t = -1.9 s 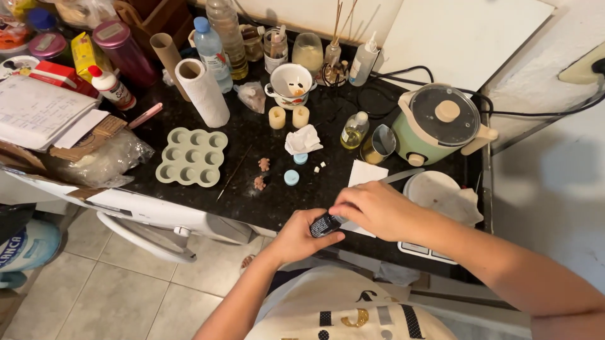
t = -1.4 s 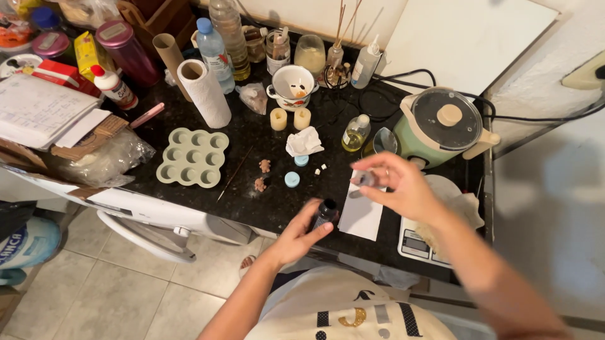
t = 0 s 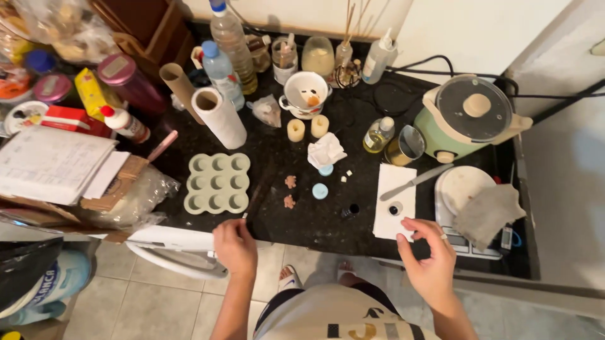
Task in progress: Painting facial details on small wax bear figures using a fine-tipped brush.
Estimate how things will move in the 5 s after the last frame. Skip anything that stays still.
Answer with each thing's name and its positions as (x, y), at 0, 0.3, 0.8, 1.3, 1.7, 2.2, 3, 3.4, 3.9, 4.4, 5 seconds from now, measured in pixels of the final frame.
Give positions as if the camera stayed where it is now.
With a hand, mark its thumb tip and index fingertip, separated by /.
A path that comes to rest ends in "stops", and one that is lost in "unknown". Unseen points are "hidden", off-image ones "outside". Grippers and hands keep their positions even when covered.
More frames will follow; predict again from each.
small dark paint bottle: (351, 211) (351, 211) (351, 211) (351, 211) (351, 211) (364, 222) (350, 215) stops
clear bottle cap with black paint: (394, 209) (394, 209) (394, 209) (394, 209) (394, 209) (394, 209) (394, 209) (394, 209) (394, 209) (394, 210) (425, 250)
fine-tipped paintbrush: (257, 194) (381, 230) (477, 181) (469, 188) (442, 199) (491, 224) (433, 202) (433, 201) (436, 203) (479, 187) (552, 212)
left hand: (240, 223)/(242, 223) (343, 243)/(339, 240) (349, 227)/(349, 232) (353, 229)/(347, 246) (355, 234)/(351, 232) (371, 221)/(367, 208) (359, 228)/(344, 212) (359, 226)/(344, 212) (362, 227)/(342, 221) (407, 222)/(392, 205) (445, 263)/(431, 232)
right hand: (401, 235)/(406, 222) (369, 228)/(356, 215) (453, 184)/(436, 192) (447, 190)/(444, 189) (422, 199)/(423, 200) (456, 222)/(456, 219) (411, 205)/(417, 204) (411, 205)/(415, 205) (415, 205)/(419, 205) (478, 180)/(473, 185) (539, 214)/(517, 212)

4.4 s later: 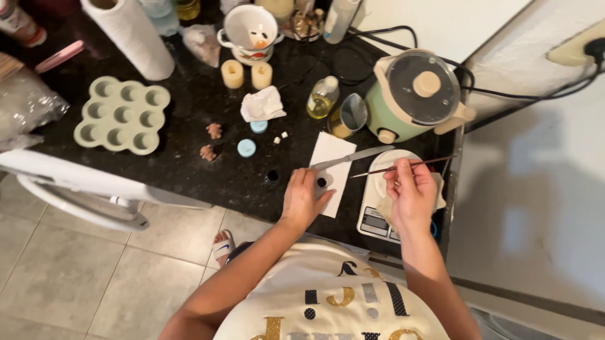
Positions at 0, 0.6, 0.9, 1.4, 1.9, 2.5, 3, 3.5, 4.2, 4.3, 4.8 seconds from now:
clear bottle cap with black paint: (322, 181) (298, 221) (144, 306) outside outside outside outside (113, 160) hidden hidden hidden
fine-tipped paintbrush: (402, 166) (438, 181) (380, 223) outside outside (166, 337) (237, 268) (394, 183) (435, 205) (440, 206) (403, 196)
left hand: (330, 196)/(318, 175) (316, 228)/(305, 188) (228, 288)/(199, 247) (119, 305)/(87, 265) (87, 313)/(75, 262) (97, 312)/(70, 258) (105, 305)/(77, 241) (137, 168)/(118, 152) (215, 162)/(195, 144) (214, 161)/(201, 151) (211, 162)/(204, 152)
right hand: (403, 159)/(397, 164) (427, 185)/(404, 178) (325, 243)/(318, 240) outside/(124, 319) outside/(60, 332) (93, 323)/(97, 307) (187, 273)/(199, 252) (406, 198)/(392, 175) (440, 208)/(431, 202) (446, 209)/(444, 205) (382, 204)/(384, 190)

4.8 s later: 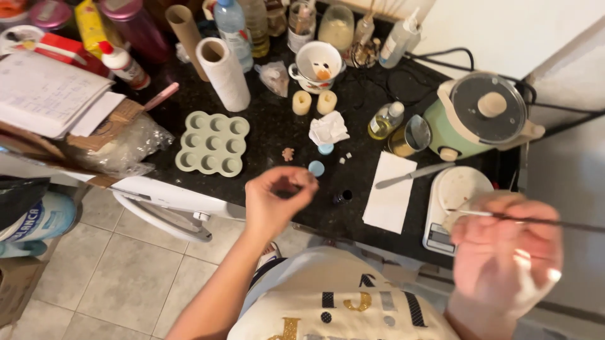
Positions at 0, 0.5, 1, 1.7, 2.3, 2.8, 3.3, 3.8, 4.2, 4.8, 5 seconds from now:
fine-tipped paintbrush: (529, 220) (443, 313) (425, 321) (423, 319) (432, 314) (411, 328) (404, 326) (404, 331) stops
small brown wax bear: (304, 179) (309, 271) (305, 285) (308, 279) (309, 277) (310, 278) (308, 281) (308, 284) stops
left hand: (315, 185)/(310, 177) (329, 303)/(321, 280) (331, 316)/(308, 281) (333, 308)/(307, 276) (330, 307)/(310, 272) (326, 305)/(315, 283) (326, 310)/(308, 284) (328, 318)/(313, 292) (330, 318)/(311, 291) stops
right hand: (506, 227)/(508, 215) (419, 310)/(419, 299) (396, 319)/(400, 311) (392, 313)/(398, 308) (401, 325)/(407, 300) (401, 332)/(409, 309) (391, 336)/(400, 303) outside/(404, 310) (385, 339)/(404, 311) outside/(406, 314) outside/(408, 313)

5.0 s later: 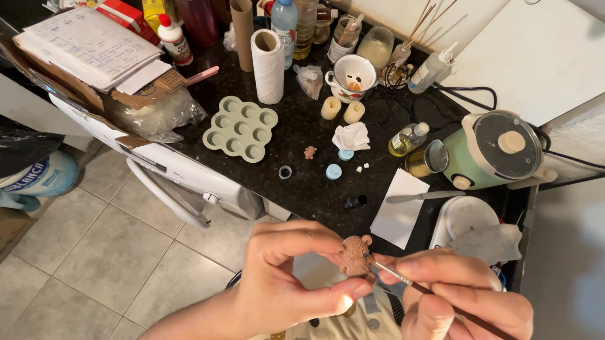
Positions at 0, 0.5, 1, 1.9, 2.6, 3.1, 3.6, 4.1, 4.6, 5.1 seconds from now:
fine-tipped paintbrush: (452, 306) (452, 306) (477, 311) (461, 302) (460, 305) (460, 305) (486, 314) (477, 305) (484, 299) (450, 301)
small brown wax bear: (355, 256) (356, 256) (355, 255) (354, 251) (357, 254) (358, 254) (358, 254) (351, 236) (348, 216) (353, 227)
left hand: (371, 287)/(355, 262) (371, 288)/(355, 264) (366, 289)/(358, 262) (359, 281)/(356, 255) (364, 287)/(362, 257) (368, 289)/(362, 260) (360, 278)/(357, 256) (352, 249)/(368, 228) (353, 245)/(356, 215) (369, 262)/(353, 224)
right hand: (439, 311)/(451, 291) (436, 301)/(444, 290) (490, 323)/(490, 300) (431, 287)/(422, 276) (425, 290)/(423, 284) (425, 290)/(422, 284) (475, 315)/(472, 296) (462, 303)/(464, 289) (455, 286)/(454, 277) (415, 286)/(426, 276)

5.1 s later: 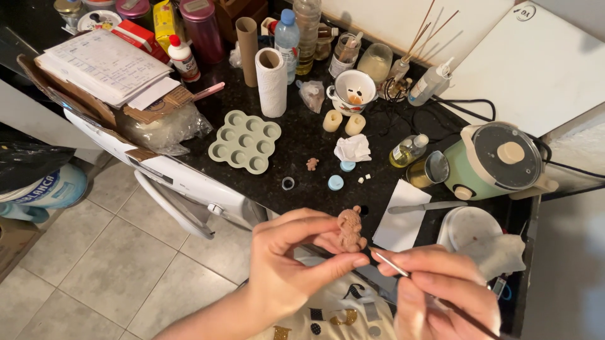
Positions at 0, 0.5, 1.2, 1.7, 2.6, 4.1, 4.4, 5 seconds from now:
fine-tipped paintbrush: (442, 300) (430, 303) (459, 304) (592, 290) (431, 222) (432, 202) (431, 203) (447, 202)
small brown wax bear: (350, 230) (348, 236) (342, 230) (324, 207) (330, 208) stops
crumpled white tissue: (353, 149) (353, 149) (353, 149) (353, 149) (353, 149) (409, 227) (403, 223) (410, 233)
left hand: (366, 264)/(350, 228) (366, 267)/(339, 233) (357, 255)/(339, 229) (329, 212)/(324, 202) (396, 260)/(395, 257) (414, 234)/(412, 212) (414, 232)/(407, 215) (420, 234)/(412, 219)
right hand: (409, 286)/(419, 277) (398, 282)/(406, 278) (404, 299)/(409, 279) (573, 266)/(575, 269) (419, 226)/(416, 227) (422, 218)/(421, 216) (416, 218)/(418, 218) (430, 211)/(434, 214)

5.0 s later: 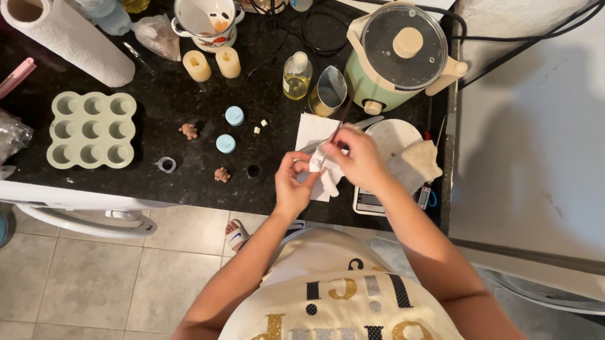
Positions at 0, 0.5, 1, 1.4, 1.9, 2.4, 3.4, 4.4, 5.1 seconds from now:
clear bottle cap with black paint: (166, 164) (166, 164) (166, 164) (171, 165) outside outside outside outside outside
fine-tipped paintbrush: (338, 127) (382, 111) (369, 127) (270, 164) outside hidden hidden hidden hidden
crumpled white tissue: (324, 168) (329, 171) (314, 176) (314, 176) hidden hidden hidden hidden hidden
left hand: (326, 170)/(311, 158) (307, 174)/(309, 157) (172, 213)/(200, 200) (169, 169)/(145, 157) outside outside outside outside outside
right hand: (322, 145)/(328, 147) (362, 123)/(361, 129) (321, 145)/(317, 143) (224, 183)/(215, 174) outside unknown

